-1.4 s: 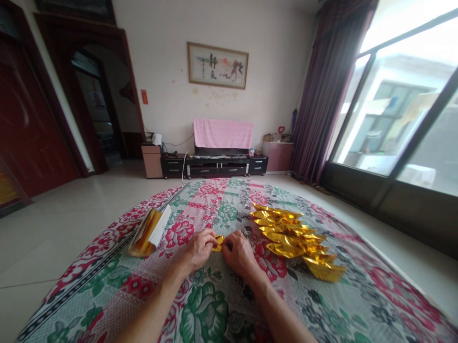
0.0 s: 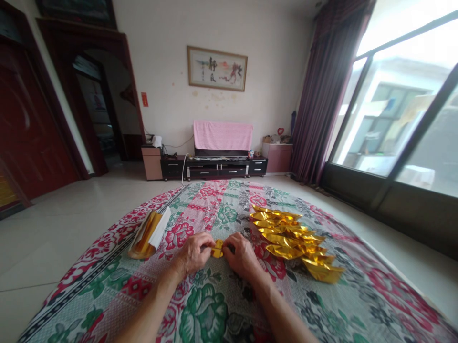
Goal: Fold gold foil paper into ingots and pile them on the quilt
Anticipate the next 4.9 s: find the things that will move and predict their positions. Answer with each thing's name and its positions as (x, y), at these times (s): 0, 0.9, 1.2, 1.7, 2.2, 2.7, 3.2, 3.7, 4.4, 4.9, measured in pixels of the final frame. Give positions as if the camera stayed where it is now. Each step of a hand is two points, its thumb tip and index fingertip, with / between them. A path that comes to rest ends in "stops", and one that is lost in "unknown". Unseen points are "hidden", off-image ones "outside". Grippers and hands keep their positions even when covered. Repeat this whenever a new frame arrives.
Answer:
left hand: (210, 248)/(215, 249) (210, 248)/(216, 246) (212, 247)/(216, 251) (212, 250)/(218, 254) (214, 255)/(217, 252) (214, 243)/(221, 240) (216, 240)/(220, 237) (215, 241)/(219, 240) stops

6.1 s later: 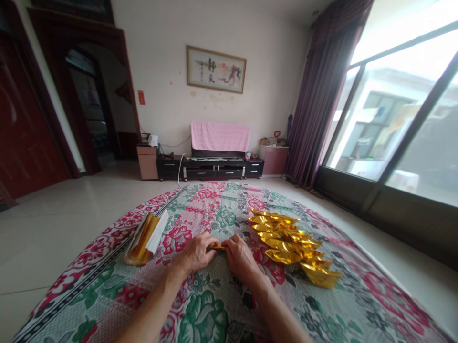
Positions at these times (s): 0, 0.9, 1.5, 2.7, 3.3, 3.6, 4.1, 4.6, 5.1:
small folded gold foil paper: (218, 248) (222, 242) (223, 243) (219, 247) (221, 243) (223, 240) (222, 239) (222, 241) (223, 236)
left hand: (214, 250)/(220, 247) (219, 237)/(220, 243) (221, 238)/(222, 245) (218, 239)/(217, 245) (219, 236)/(219, 243) (216, 235)/(218, 241) (217, 233)/(218, 239) (219, 234)/(220, 243) (222, 242)/(224, 232)
right hand: (227, 246)/(221, 245) (224, 243)/(221, 243) (226, 241)/(223, 245) (224, 239)/(224, 249) (227, 237)/(226, 246) (231, 239)/(224, 243) (230, 238)/(225, 232) (227, 238)/(224, 238) (230, 233)/(228, 239)

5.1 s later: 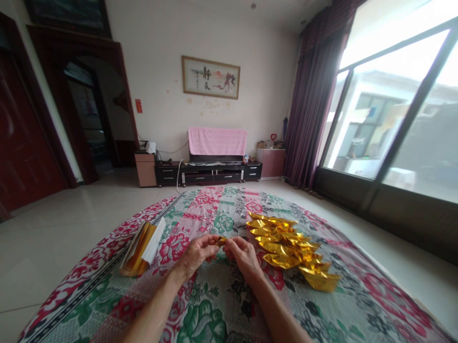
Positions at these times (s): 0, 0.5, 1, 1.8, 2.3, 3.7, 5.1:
right hand: (227, 239)/(225, 245) (226, 246)/(224, 242) (225, 246)/(222, 250) (224, 247)/(219, 246) (224, 247)/(220, 249) (226, 247)/(222, 247) (224, 248)/(218, 252)

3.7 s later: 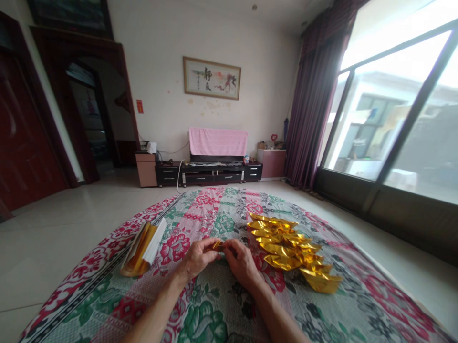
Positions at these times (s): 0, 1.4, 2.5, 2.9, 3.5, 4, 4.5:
left hand: (220, 253)/(224, 241) (218, 251)/(222, 243) (215, 243)/(220, 246) (213, 243)/(219, 245) (215, 249)/(218, 249) (217, 252)/(220, 250) (214, 254)/(222, 249)
right hand: (227, 248)/(223, 248) (224, 249)/(219, 253) (224, 248)/(221, 243) (224, 249)/(222, 249) (224, 256)/(222, 259) (224, 254)/(222, 256) (223, 252)/(223, 253)

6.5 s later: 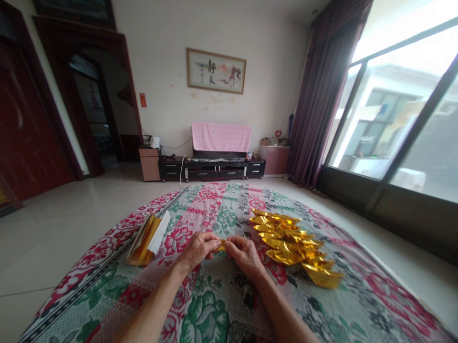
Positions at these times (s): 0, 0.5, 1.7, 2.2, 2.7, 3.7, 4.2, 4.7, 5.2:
left hand: (221, 242)/(221, 247) (221, 242)/(219, 247) (219, 237)/(219, 237) (222, 241)/(224, 240) (223, 237)/(225, 244) (222, 242)/(225, 237) (217, 241)/(223, 233) (215, 240)/(220, 232) (212, 238)/(219, 231)
right hand: (226, 242)/(226, 252) (233, 235)/(226, 249) (226, 242)/(222, 236) (227, 240)/(224, 236) (228, 242)/(223, 238) (230, 241)/(223, 239) (226, 239)/(221, 237) stops

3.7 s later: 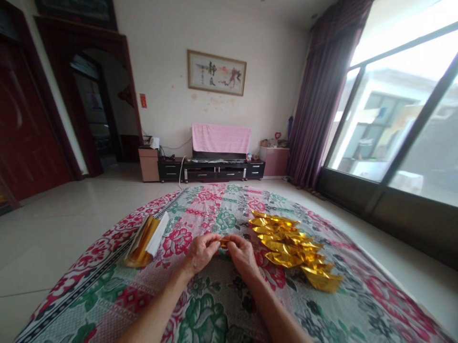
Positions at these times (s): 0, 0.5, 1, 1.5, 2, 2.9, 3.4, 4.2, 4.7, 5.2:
left hand: (221, 243)/(224, 239) (216, 242)/(222, 235) (214, 242)/(219, 233) (211, 240)/(218, 233) (212, 241)/(219, 233) (214, 241)/(221, 234) stops

